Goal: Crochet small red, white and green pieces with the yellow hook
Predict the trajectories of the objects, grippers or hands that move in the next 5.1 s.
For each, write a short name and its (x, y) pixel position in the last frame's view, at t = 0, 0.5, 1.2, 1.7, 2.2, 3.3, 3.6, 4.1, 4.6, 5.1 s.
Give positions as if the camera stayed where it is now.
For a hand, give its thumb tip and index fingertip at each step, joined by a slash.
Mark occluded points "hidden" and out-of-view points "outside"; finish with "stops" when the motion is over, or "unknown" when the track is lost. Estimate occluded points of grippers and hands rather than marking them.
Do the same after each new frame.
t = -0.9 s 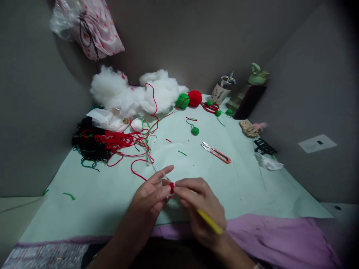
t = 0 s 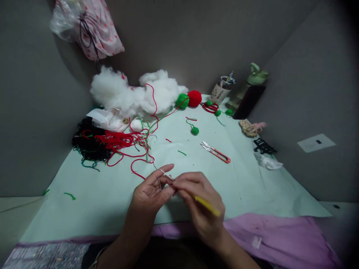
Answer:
yellow crochet hook: (205, 204) (202, 182) (196, 191) (190, 198) (195, 190) (210, 188) (183, 221) (203, 193) (203, 189) (206, 176)
red and white crochet piece: (172, 186) (172, 192) (162, 195) (153, 198) (164, 186) (168, 186) (170, 187) (174, 190) (170, 189) (170, 193)
small white yarn ball: (137, 125) (137, 125) (155, 137) (170, 136) stops
long red yarn strand: (132, 165) (132, 165) (178, 160) (188, 153) stops
left hand: (177, 183)/(171, 166) (175, 184)/(168, 185) unknown
right hand: (180, 193)/(171, 185) (183, 182)/(175, 184) (199, 177)/(190, 177) (163, 197)/(148, 189) (172, 184)/(165, 183) (192, 185)/(179, 188) (174, 199)/(163, 190) (180, 187)/(169, 182) (182, 186)/(173, 185) (193, 176)/(184, 182)

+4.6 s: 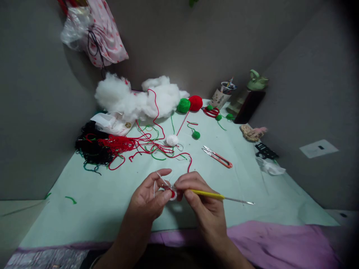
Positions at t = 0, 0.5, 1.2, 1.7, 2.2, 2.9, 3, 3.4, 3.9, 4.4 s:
yellow crochet hook: (206, 194) (209, 181) (218, 182) (209, 230) (188, 229) (210, 194) (209, 181) (209, 188) (208, 180) (210, 176)
red and white crochet piece: (172, 194) (172, 198) (175, 194) (173, 194) (167, 194) (173, 198) (168, 202) (174, 193) stops
left hand: (173, 186)/(168, 170) (174, 190)/(173, 172) (175, 187)/(170, 172) (175, 187)/(172, 171) (174, 188)/(173, 170) (175, 192)/(176, 170) (173, 195)/(181, 175) (177, 191)/(172, 173) (174, 186)/(171, 171) (174, 185)/(170, 168)
right hand: (185, 191)/(175, 190) (196, 181)/(187, 187) (201, 183)/(191, 191) (187, 204)/(174, 197) (179, 202)/(170, 191) (190, 190)/(180, 191) (196, 183)/(188, 188) (190, 187)/(181, 190) (192, 179)/(184, 184) (196, 176)/(187, 184)

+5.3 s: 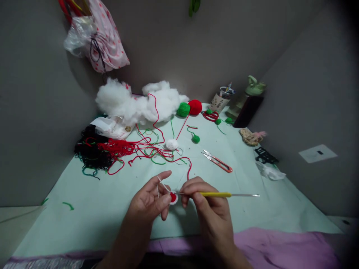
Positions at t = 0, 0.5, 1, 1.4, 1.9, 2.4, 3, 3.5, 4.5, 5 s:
yellow crochet hook: (214, 194) (219, 194) (214, 207) (208, 199) (208, 190) (207, 195) (216, 194) (216, 195) (206, 200) (211, 185)
left hand: (172, 190)/(169, 173) (173, 195)/(170, 176) (172, 190)/(172, 174) (176, 194)/(172, 174) (181, 198)/(175, 178) (178, 197)/(173, 178) (174, 191)/(172, 190) (174, 191)/(171, 193) (179, 197)/(169, 173) (174, 191)/(171, 177)
right hand: (196, 192)/(186, 196) (196, 194)/(186, 198) (188, 200)/(179, 194) (186, 194)/(178, 195) (191, 188)/(183, 191) (188, 192)/(180, 192) (197, 190)/(188, 191) (197, 191)/(188, 194) (182, 196)/(177, 196) (195, 186)/(188, 190)

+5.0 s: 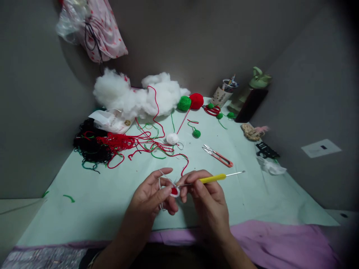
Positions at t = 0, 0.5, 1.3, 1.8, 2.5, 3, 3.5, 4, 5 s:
yellow crochet hook: (211, 179) (220, 195) (220, 190) (213, 193) (219, 189) (218, 187) (211, 223) (218, 194) (219, 194)
red and white crochet piece: (175, 192) (173, 191) (175, 192) (176, 193) (173, 192) (173, 192) (176, 194) (181, 198) (177, 196)
left hand: (174, 185)/(171, 171) (174, 185)/(167, 168) (175, 186)/(167, 166) (179, 189)/(171, 169) (175, 184)/(171, 185) (175, 184)/(172, 188) (177, 186)/(171, 177) (182, 191)/(181, 182) (178, 189)/(176, 183)
right hand: (196, 180)/(188, 183) (197, 193)/(188, 193) (199, 188)/(191, 191) (190, 189)/(182, 190) (198, 187)/(190, 188) (196, 185)/(189, 187) (188, 198)/(177, 194) (195, 185)/(189, 184) (195, 190)/(189, 189)

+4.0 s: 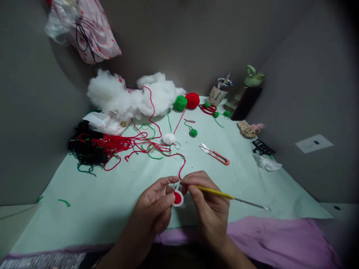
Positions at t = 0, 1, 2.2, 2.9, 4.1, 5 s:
yellow crochet hook: (214, 192) (215, 193) (213, 208) (208, 196) (199, 198) (251, 189)
red and white crochet piece: (178, 198) (174, 196) (168, 196) (173, 195) (171, 198) (250, 222)
left hand: (178, 190)/(178, 182) (174, 189)/(173, 183) (171, 192)/(162, 173) (173, 188)/(169, 172) (176, 195)/(163, 164) unknown
right hand: (191, 184)/(184, 184) (191, 189)/(184, 188) (184, 203)/(173, 201) (185, 192)/(178, 191) (177, 196)/(170, 196) (247, 204)/(248, 211)

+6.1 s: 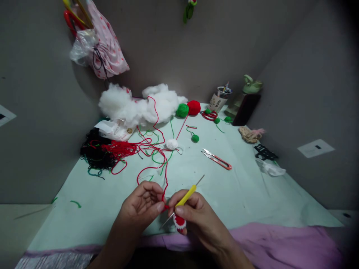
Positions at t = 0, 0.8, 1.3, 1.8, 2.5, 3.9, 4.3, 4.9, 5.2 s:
yellow crochet hook: (185, 198) (192, 200) (200, 194) (196, 191) (196, 190) (190, 201) (192, 195) (192, 196) (194, 197)
red and white crochet piece: (179, 220) (186, 227) (196, 219) (193, 213) (193, 211) (184, 228) (187, 220) (186, 221) (189, 223)
small tangle of red yarn: (165, 206) (127, 174) (94, 150) (130, 151) hidden (122, 149) stops
green yarn strand: (156, 159) (156, 159) (156, 159) (156, 159) (155, 142) hidden hidden (138, 129) (138, 129)
left hand: (169, 201)/(160, 194) (128, 166)/(120, 166) (93, 146)/(89, 147) (140, 148)/(140, 150) (158, 120)/(157, 122) unknown
right hand: (174, 210)/(169, 205) (179, 217)/(177, 218) (190, 210)/(187, 211) (187, 204)/(185, 205) (187, 203)/(185, 204) (176, 218)/(173, 217) (182, 210)/(178, 211) (179, 211)/(177, 210) (182, 213)/(178, 212)

